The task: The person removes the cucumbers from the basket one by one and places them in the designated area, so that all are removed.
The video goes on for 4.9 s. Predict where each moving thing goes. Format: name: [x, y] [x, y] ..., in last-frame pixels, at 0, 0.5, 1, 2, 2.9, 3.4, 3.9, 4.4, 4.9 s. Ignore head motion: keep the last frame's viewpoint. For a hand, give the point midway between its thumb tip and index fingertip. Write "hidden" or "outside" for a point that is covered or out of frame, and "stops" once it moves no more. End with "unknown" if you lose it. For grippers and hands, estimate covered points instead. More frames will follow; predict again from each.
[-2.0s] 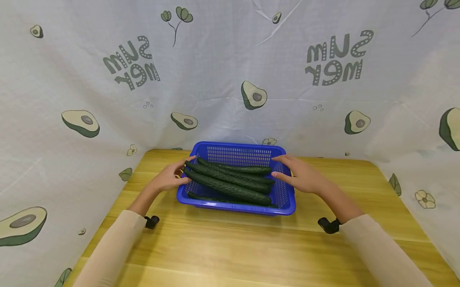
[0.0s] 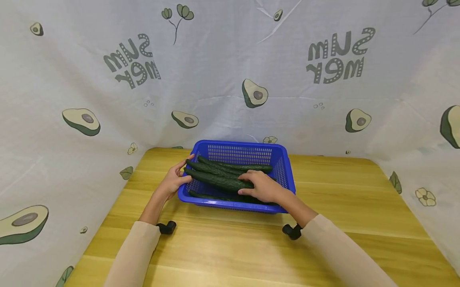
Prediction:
long dark green cucumber: [229, 183] [230, 178] [242, 171] [292, 166] [332, 169] [339, 179] stops
right hand: [246, 187] [251, 181] [263, 174] [312, 168] [354, 173] [360, 181] [353, 180] [349, 178] [347, 178]

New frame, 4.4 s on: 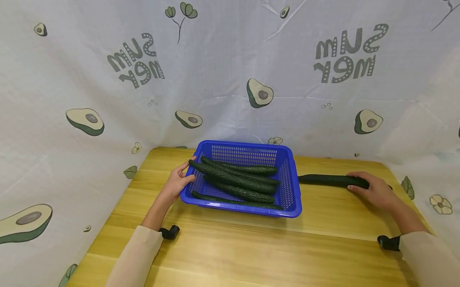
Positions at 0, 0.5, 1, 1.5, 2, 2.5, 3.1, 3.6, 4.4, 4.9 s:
right hand: [358, 182] [356, 182] [356, 183] [352, 174] [329, 164] [299, 161] [268, 165] [254, 170] [250, 183] [249, 185]

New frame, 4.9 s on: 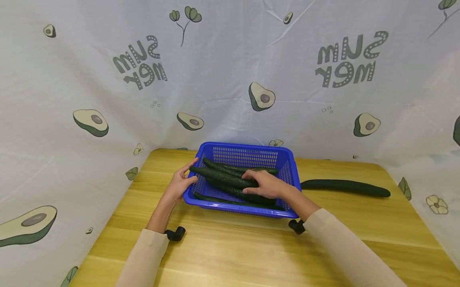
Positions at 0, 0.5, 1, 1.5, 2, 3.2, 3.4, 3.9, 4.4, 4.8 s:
long dark green cucumber: [235, 181] [238, 178] [241, 174] [254, 167] [274, 171] [338, 178] [348, 182] [361, 190] [357, 196] [354, 196]
right hand: [250, 186] [253, 182] [258, 175] [271, 168] [293, 172] [355, 180] [364, 184] [380, 193] [370, 198] [368, 199]

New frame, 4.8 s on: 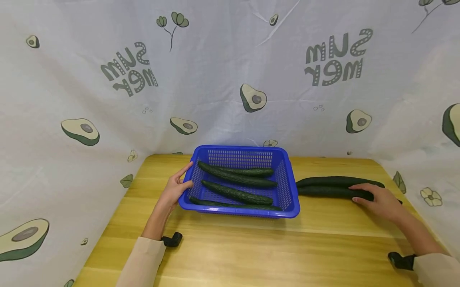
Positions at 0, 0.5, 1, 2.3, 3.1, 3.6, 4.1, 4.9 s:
right hand: [362, 195] [358, 191] [338, 173] [260, 151] [244, 162] [250, 170] [250, 173] [250, 168]

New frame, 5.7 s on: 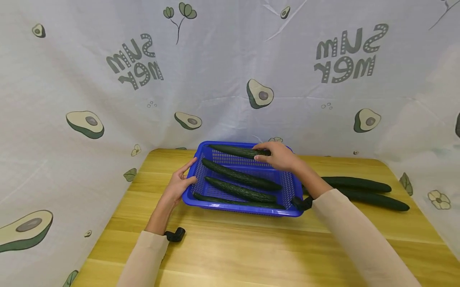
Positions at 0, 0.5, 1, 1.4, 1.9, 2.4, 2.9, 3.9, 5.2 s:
dark green cucumber: [244, 152] [257, 157] [275, 162] [295, 166] [319, 170] [342, 181] [353, 195] [351, 204] [351, 205]
right hand: [262, 154] [277, 157] [292, 162] [311, 167] [335, 174] [359, 183] [365, 198] [361, 206] [316, 167]

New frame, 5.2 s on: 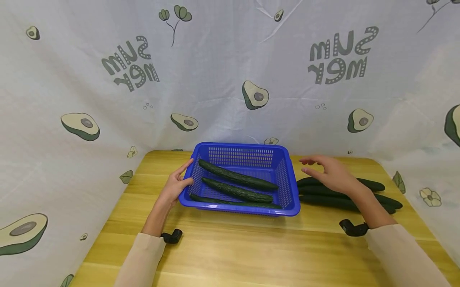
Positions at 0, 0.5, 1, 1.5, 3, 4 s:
long dark green cucumber: [237, 177] [237, 177] [237, 177] [237, 177] [237, 177] [240, 160]
right hand: [311, 167] [284, 157] [260, 155] [246, 157] [245, 179] [251, 160]

